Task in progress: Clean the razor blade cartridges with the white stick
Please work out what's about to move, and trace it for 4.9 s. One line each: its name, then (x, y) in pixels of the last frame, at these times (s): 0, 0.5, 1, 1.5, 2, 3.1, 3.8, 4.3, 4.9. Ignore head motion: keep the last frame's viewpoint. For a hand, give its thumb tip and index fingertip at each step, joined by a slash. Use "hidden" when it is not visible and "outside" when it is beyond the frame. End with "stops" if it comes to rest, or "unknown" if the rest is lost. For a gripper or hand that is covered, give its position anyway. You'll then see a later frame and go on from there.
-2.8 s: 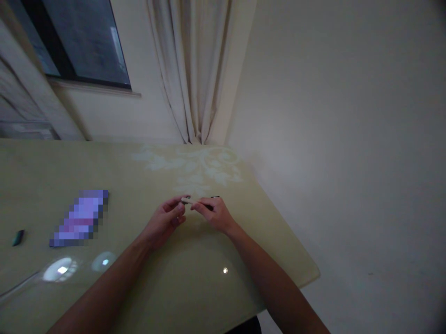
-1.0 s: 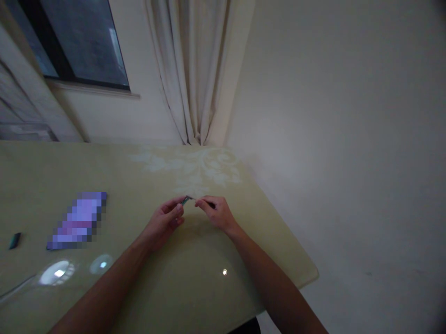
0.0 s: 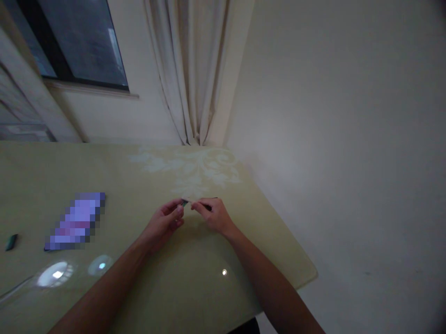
green razor blade cartridge: (184, 202) (184, 202) (186, 201) (185, 204) (186, 204) (193, 197) (198, 205) (195, 205) (195, 208)
white cleaning stick with dark tip: (199, 204) (200, 203) (197, 207) (200, 203) (205, 200) (206, 198) (208, 204) stops
left hand: (184, 208)/(186, 201) (184, 207)/(186, 201) (185, 208)/(188, 201) (184, 208)/(187, 203) (183, 206)/(189, 206) (197, 213)/(191, 194) (198, 211)/(195, 196) (198, 212)/(196, 198) (196, 212)/(195, 201)
right hand: (193, 204)/(191, 211) (194, 203)/(192, 210) (191, 207)/(190, 214) (194, 204)/(193, 211) (197, 201)/(199, 210) (192, 200)/(195, 204) (194, 197)/(195, 201) (197, 198)/(197, 201) (194, 200)/(197, 206)

